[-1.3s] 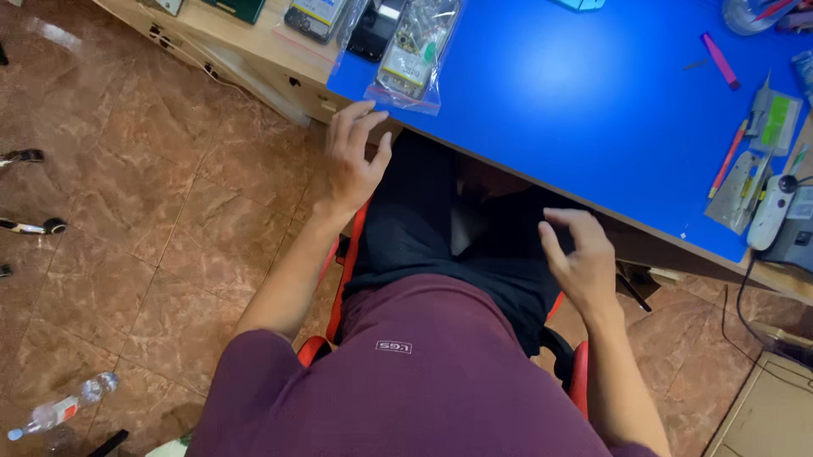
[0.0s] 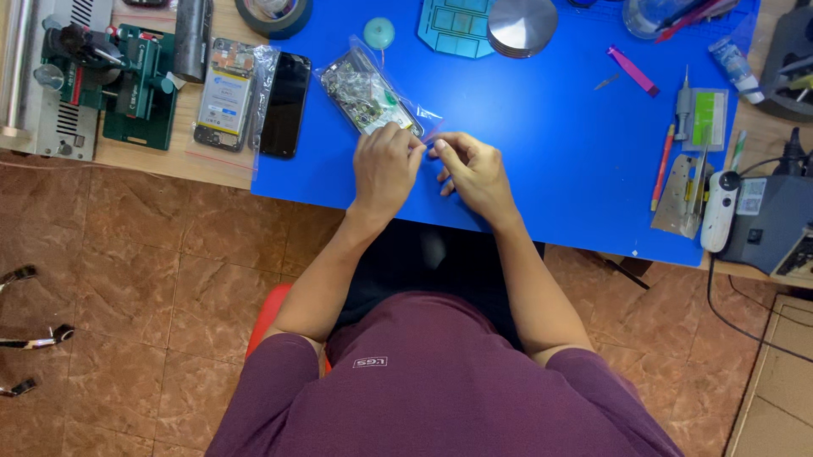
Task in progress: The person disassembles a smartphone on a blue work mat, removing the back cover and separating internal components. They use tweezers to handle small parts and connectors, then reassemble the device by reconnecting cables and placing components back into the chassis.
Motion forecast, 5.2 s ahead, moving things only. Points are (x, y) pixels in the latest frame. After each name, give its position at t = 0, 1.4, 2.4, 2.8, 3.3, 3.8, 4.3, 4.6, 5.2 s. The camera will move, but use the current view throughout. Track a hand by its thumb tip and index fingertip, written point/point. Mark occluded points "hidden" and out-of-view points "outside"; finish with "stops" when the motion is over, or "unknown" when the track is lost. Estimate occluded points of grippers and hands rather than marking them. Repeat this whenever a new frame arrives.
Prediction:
clear zip plastic bag: (375, 95) (418, 106) (425, 94) (418, 88) (420, 86) (418, 95) (390, 79) (400, 75) (406, 56)
phone chassis with battery: (371, 96) (417, 106) (499, 100) (498, 92) (521, 79) (521, 88) stops
green phone motherboard: hidden hidden (472, 102) (475, 92) (501, 78) (504, 88) (509, 88) (509, 85) (519, 84)
left hand: (421, 148)/(414, 148) (383, 112)/(366, 95) (365, 89)/(367, 91) (393, 80)/(377, 45) (387, 86)/(386, 74) (380, 87)/(384, 82) (355, 71)/(360, 64) (365, 62)/(371, 59) (375, 46)/(386, 49)
right hand: (440, 144)/(431, 141) (467, 116)/(471, 110) (550, 83)/(546, 77) (552, 75)/(549, 70) (578, 67)/(577, 64) (573, 74)/(576, 78) (552, 83)/(562, 64) (515, 107)/(525, 62) (524, 105)/(532, 73)

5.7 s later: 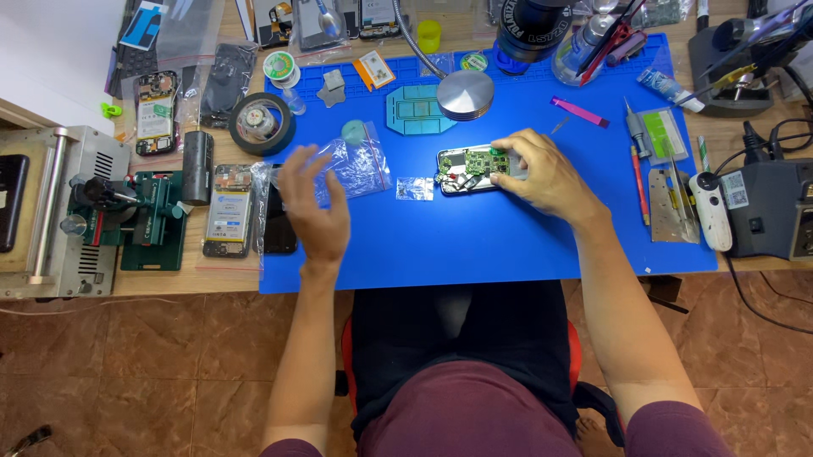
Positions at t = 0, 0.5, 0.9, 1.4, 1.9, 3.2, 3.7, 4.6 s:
green phone motherboard: (483, 163) (485, 165) (484, 164) (488, 167) (494, 171) (404, 210) (382, 195) (372, 187)
narrow phone speaker module: hidden hidden hidden hidden hidden (472, 177) (485, 173) (445, 231)
left hand: (326, 172)/(332, 156) (408, 205)/(414, 188) (405, 205)/(409, 190) (403, 204)/(408, 190) (405, 205)/(408, 190) (400, 209)/(401, 200) (382, 199)/(381, 184) (372, 192)/(361, 171)
right hand: (494, 179)/(493, 145) (502, 186)/(515, 157) (496, 182)/(499, 159) (485, 185)/(488, 159) (492, 192)/(496, 158) (490, 189)/(494, 160) (490, 180)/(496, 175) (454, 173)/(461, 172)

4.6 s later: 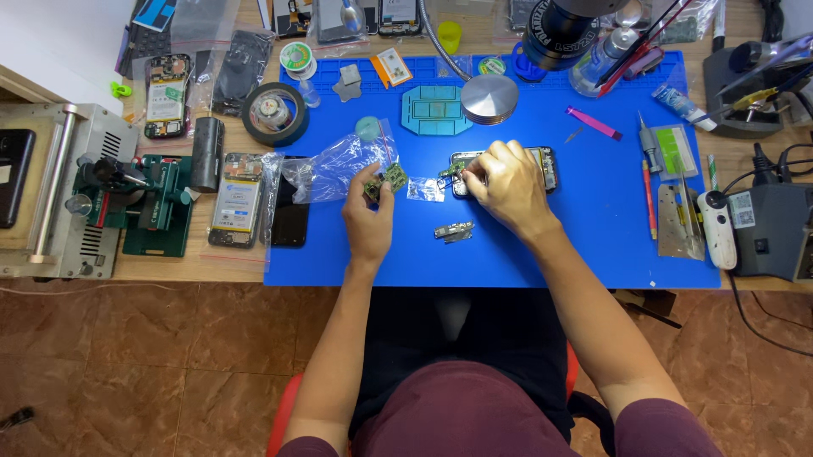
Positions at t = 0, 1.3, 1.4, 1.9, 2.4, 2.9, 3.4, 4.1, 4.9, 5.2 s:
phone chassis with battery: (503, 171) (509, 177) (509, 177) (531, 156) (541, 158) (422, 189) (396, 198) (395, 201) (395, 201) (388, 197)
green phone motherboard: (385, 182) (385, 170) (386, 169) (386, 170) (390, 169) (369, 171) stops
hollow phone rim frame: hidden hidden hidden (512, 188) (512, 188) (512, 188) (526, 178) (555, 150) (567, 130) (567, 134)
metal motherboard shield plate: hidden hidden hidden (490, 177) (490, 177) (490, 177) (490, 177) (525, 135) (496, 176) (496, 176)
small charging circuit board: (453, 169) (489, 166) stops
left hand: (384, 187)/(376, 165) (374, 170)/(379, 155) (374, 171)/(380, 156) (378, 171)/(383, 158) (397, 177)/(398, 161) (417, 196)/(410, 173) (395, 201)/(384, 181) (395, 205)/(383, 185) (397, 205)/(383, 181) (390, 202)/(378, 177)
right hand: (467, 173)/(475, 173) (509, 212)/(529, 162) (512, 216)/(530, 163) (548, 178)/(549, 135) (530, 194)/(570, 135) (534, 175)/(540, 162) (573, 154)/(572, 160) (597, 169)/(595, 170) (586, 172)/(589, 177) (618, 148)/(613, 153)

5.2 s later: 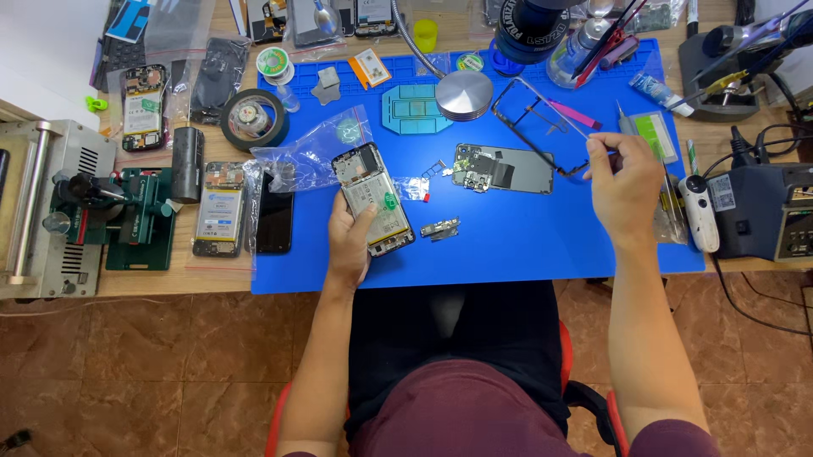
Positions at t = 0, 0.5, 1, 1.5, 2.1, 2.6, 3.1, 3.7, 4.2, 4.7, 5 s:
phone chassis with battery: (372, 198) (373, 202) (374, 202) (371, 205) (401, 155) (393, 160) (376, 157) (373, 160) (378, 161) (369, 162) (367, 161)
hollow phone rim frame: (544, 126) (562, 124) (596, 141) (596, 141) (596, 141) (596, 141) (596, 141) (596, 141) (598, 134) stops
grey phone back cover: (503, 169) (503, 169) (503, 169) (504, 176) (511, 171) (522, 152) (535, 129) stops
metal motherboard shield plate: (478, 171) (478, 171) (478, 171) (478, 169) (486, 159) (473, 200) (473, 200) (473, 200) (473, 200) (472, 200) (479, 196)
small black square part: hidden hidden hidden hidden hidden (494, 183) (494, 183) (538, 141) stops
left hand: (373, 204)/(361, 179) (374, 207)/(357, 179) (373, 205)/(362, 180) (373, 210)/(357, 182) (408, 169)/(392, 129) (398, 166)/(380, 133) (382, 162)/(363, 134) (381, 167)/(363, 138) (385, 169)/(368, 138) (374, 169)/(354, 141) (373, 170)/(348, 141)
right hand: (596, 137)/(592, 142) (613, 136)/(606, 134) (629, 168)/(647, 157) (514, 201)/(523, 148) (518, 199)/(539, 158) (536, 174)/(544, 163) (505, 169)/(507, 166) (549, 137)/(551, 140) (588, 174)/(589, 176) (479, 214)/(493, 193) (483, 210)/(496, 208)

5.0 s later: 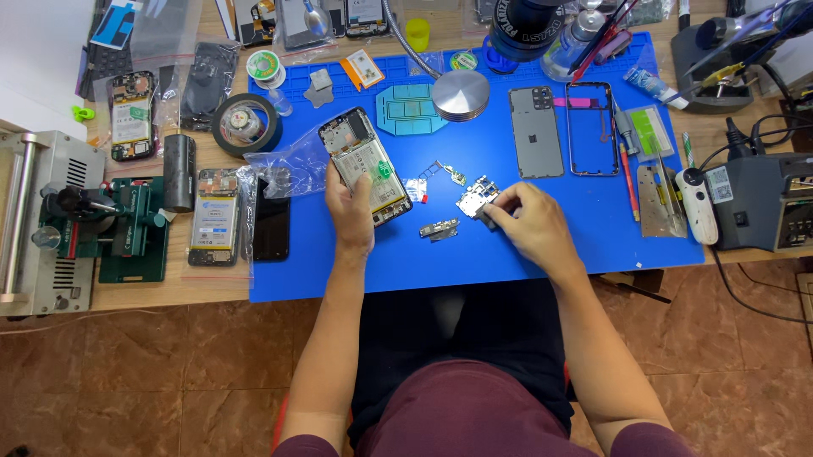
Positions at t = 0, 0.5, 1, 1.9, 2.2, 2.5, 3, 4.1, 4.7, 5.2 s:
phone chassis with battery: (365, 166) (362, 167) (352, 167) (339, 166) (343, 165) (348, 166) (336, 177) (349, 181) stops
metal motherboard shield plate: (479, 198) (496, 126) stops
small charging circuit board: (455, 175) (455, 175) (453, 162) (475, 137) (475, 137) (475, 137) (480, 136) (451, 166) (450, 162) (458, 163)
tiny red phone part: (424, 199) (424, 199) (424, 199) (423, 197) (423, 196) (436, 184) hidden hidden hidden hidden
left hand: (372, 175)/(345, 146) (368, 175)/(341, 145) (362, 174)/(330, 147) (351, 168)/(315, 147) (357, 171)/(323, 148) (358, 170)/(328, 146) (342, 171)/(308, 149) (448, 165)/(449, 161) (449, 166)/(449, 150) (456, 172)/(459, 156)
right hand: (484, 212)/(497, 210) (508, 127)/(527, 109) (459, 171)/(464, 164) (419, 204)/(423, 187) (424, 202)/(429, 191) (433, 186)/(439, 184) (494, 132)/(491, 127) (472, 175)/(466, 166) (470, 156)/(471, 143) (465, 162)/(463, 156)

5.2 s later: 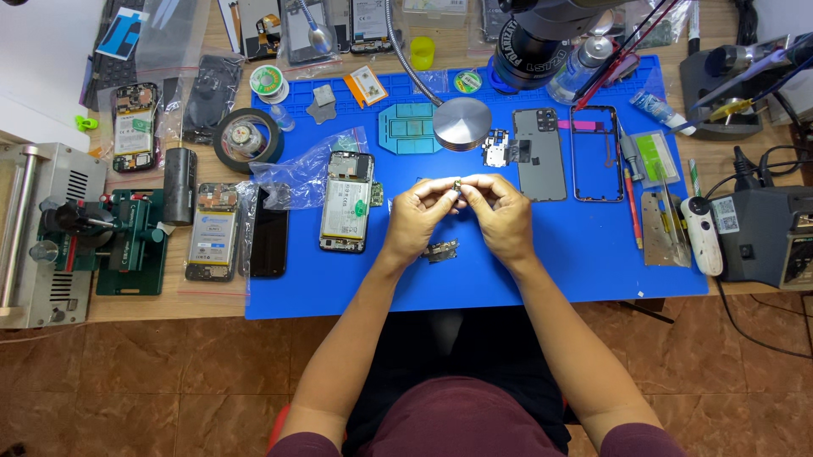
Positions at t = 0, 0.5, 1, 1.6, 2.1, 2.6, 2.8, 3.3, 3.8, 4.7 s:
silver gooseneck lamp: (462, 123) (462, 123) (462, 123) (465, 122) (360, 25) (399, 43) (387, 43) stops
left hand: (456, 195)/(458, 179) (454, 194)/(454, 181) (457, 197)/(460, 188) (417, 91)/(428, 61) outside/(322, 22) (349, 28)/outside (345, 28)/outside (393, 155)/(399, 150) (448, 196)/(447, 185) (449, 196)/(451, 193)

